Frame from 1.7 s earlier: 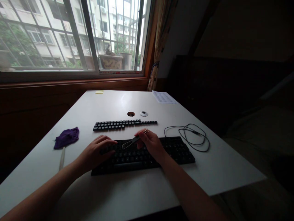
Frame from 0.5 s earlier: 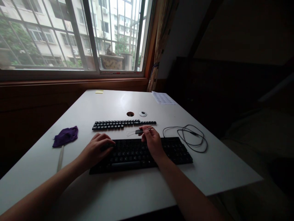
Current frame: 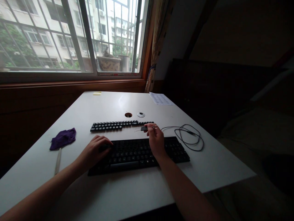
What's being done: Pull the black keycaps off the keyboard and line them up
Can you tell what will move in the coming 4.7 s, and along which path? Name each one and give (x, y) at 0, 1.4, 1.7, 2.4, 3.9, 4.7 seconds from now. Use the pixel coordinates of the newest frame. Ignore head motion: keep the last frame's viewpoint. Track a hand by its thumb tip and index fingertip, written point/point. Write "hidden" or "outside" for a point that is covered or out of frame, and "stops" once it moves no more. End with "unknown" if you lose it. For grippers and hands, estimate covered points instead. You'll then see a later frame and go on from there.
black keycap: hidden (106, 137) (105, 136) (111, 143) hidden (127, 132)
left hand: (111, 148)/(112, 146) (105, 138)/(104, 139) (104, 137)/(105, 133) (109, 146)/(110, 142) (109, 151)/(113, 148) (98, 139)/(101, 139)
right hand: (150, 125)/(145, 127) (128, 146)/(128, 150) (127, 147)/(128, 150) (127, 145)/(126, 146) (125, 149)/(122, 146) (130, 133)/(128, 131)

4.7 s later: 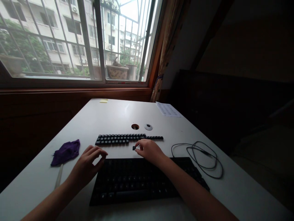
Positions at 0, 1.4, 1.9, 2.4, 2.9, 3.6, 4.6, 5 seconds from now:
black keycap: (134, 148) (132, 147) (132, 147) (132, 145) (130, 142) stops
right hand: (137, 149)/(136, 148) (135, 151)/(131, 146) (135, 150)/(131, 146) (135, 151)/(131, 147) (135, 151)/(131, 143) stops

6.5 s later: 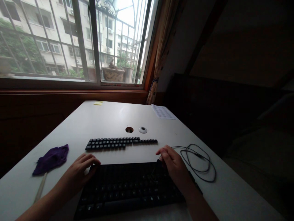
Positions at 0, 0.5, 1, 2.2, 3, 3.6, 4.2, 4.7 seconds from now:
wire keycap puller: (158, 163) (160, 168) (159, 168) (153, 166) (151, 165) (149, 167) (132, 181) (130, 181)
black keycap: hidden hidden hidden hidden (144, 176) (140, 175) (120, 186) (117, 186)
left hand: (97, 167)/(99, 166) (96, 167)/(98, 168) (96, 168)/(98, 169) (97, 167)/(99, 168) (97, 168)/(100, 168) (101, 170)/(103, 169) (114, 195)/(118, 183) (111, 193)/(117, 184)
right hand: (162, 150)/(158, 156) (159, 160)/(159, 167) (155, 165)/(155, 169) (150, 165)/(151, 169) (153, 156)/(151, 162) (153, 160)/(151, 161) (137, 180)/(132, 177) (137, 178)/(132, 175)

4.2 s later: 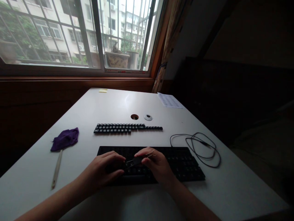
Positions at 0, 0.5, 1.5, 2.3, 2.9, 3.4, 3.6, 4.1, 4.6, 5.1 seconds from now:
wire keycap puller: (137, 160) (136, 160) (152, 155) (132, 160) (138, 142) (139, 135) (138, 135) (140, 138) (139, 138) (138, 138)
black keycap: (126, 164) (124, 164) (119, 155) (120, 157) (126, 140) (134, 135) (134, 135) (134, 134) (133, 132) (133, 131)
left hand: (121, 171)/(125, 162) (118, 170)/(124, 163) (116, 160)/(118, 153) (116, 162)/(116, 157) (112, 153)/(114, 150) (112, 158)/(116, 159) stops
right hand: (142, 160)/(138, 157) (142, 158)/(137, 156) (160, 145)/(153, 152) (123, 163)/(120, 154) (129, 142)/(128, 139) (135, 136)/(135, 135) (136, 135)/(135, 134) (138, 136)/(134, 135) (136, 136)/(133, 132) (136, 137)/(132, 131)

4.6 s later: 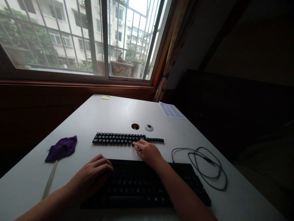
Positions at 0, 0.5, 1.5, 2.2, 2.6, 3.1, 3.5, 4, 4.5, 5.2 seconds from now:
left hand: (109, 172)/(113, 175) (108, 172)/(113, 175) (110, 172)/(113, 175) (109, 172)/(113, 175) (109, 173)/(113, 175) (109, 173)/(113, 175) (108, 172)/(112, 175) (105, 167)/(105, 171) (83, 198)/(86, 178) (92, 214)/(90, 183)
right hand: (136, 148)/(133, 143) (136, 149)/(133, 142) (134, 151)/(131, 141) (136, 149)/(133, 141) (136, 150)/(133, 141) (137, 147)/(133, 138) (140, 144)/(135, 139) (164, 182)/(158, 173) (175, 198)/(172, 189) (184, 203)/(180, 191)

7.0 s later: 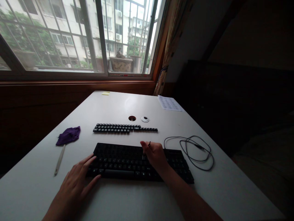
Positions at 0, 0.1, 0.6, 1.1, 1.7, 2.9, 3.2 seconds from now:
wire keycap puller: (147, 149) (146, 150) (150, 146) (151, 146) (151, 144) (145, 145) (149, 143)
black keycap: hidden hidden (144, 158) (144, 154) (140, 148) (132, 144) (129, 140)
left hand: (97, 177)/(96, 158) (97, 177)/(96, 158) (94, 172)/(93, 160) outside (129, 158)/(140, 159) (131, 147)/(132, 145) (130, 142)/(130, 140)
right hand: (142, 143)/(147, 155) (142, 141)/(145, 153) (148, 136)/(147, 150) (153, 135)/(149, 147) (155, 134)/(150, 142) (149, 137)/(143, 144) (153, 135)/(147, 144)

